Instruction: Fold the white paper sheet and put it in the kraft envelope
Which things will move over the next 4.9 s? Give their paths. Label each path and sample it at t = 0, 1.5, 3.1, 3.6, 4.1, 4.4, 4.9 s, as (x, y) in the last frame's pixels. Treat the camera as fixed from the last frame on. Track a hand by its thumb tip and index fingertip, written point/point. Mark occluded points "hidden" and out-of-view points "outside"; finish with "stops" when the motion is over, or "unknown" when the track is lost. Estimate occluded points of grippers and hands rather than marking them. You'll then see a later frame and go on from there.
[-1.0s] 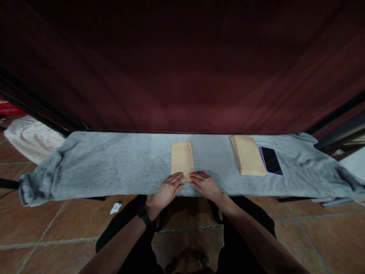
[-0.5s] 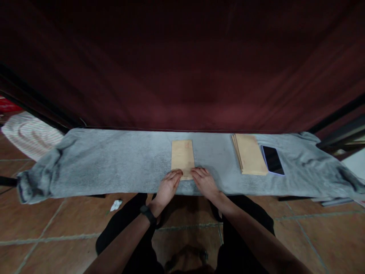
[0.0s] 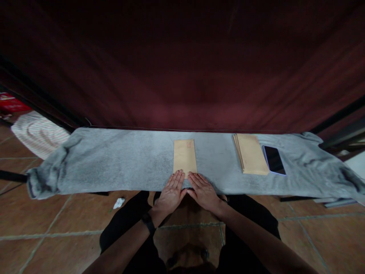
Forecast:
kraft paper envelope: (185, 158) (185, 158) (184, 165) stops
left hand: (185, 190)/(185, 176) (180, 174)/(173, 161) (190, 168)/(188, 158) (190, 165)/(189, 156) (193, 171)/(192, 161) (211, 183)/(208, 170) (206, 183)/(206, 173)
right hand: (189, 191)/(188, 178) (192, 183)/(191, 176) (202, 173)/(204, 164) (202, 174)/(201, 164) (211, 173)/(203, 165) (209, 170)/(202, 164) (207, 163)/(203, 160)

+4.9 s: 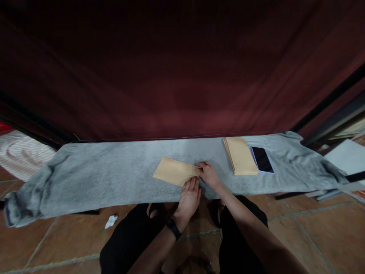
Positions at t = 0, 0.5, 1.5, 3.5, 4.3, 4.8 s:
kraft paper envelope: (176, 172) (183, 165) (230, 148) (240, 153) stops
smartphone in lavender case: (262, 159) (262, 159) (262, 159) (263, 157) (197, 161) (187, 158)
left hand: (199, 189)/(198, 179) (192, 182)/(192, 172) (233, 167)/(230, 163) (234, 167)/(229, 157) (189, 158)/(196, 161) (180, 155)/(185, 157)
right hand: (200, 169)/(196, 166) (202, 170)/(205, 171) (247, 161)/(248, 164) (273, 158)/(270, 161) (206, 162)/(206, 164) (192, 151)/(189, 155)

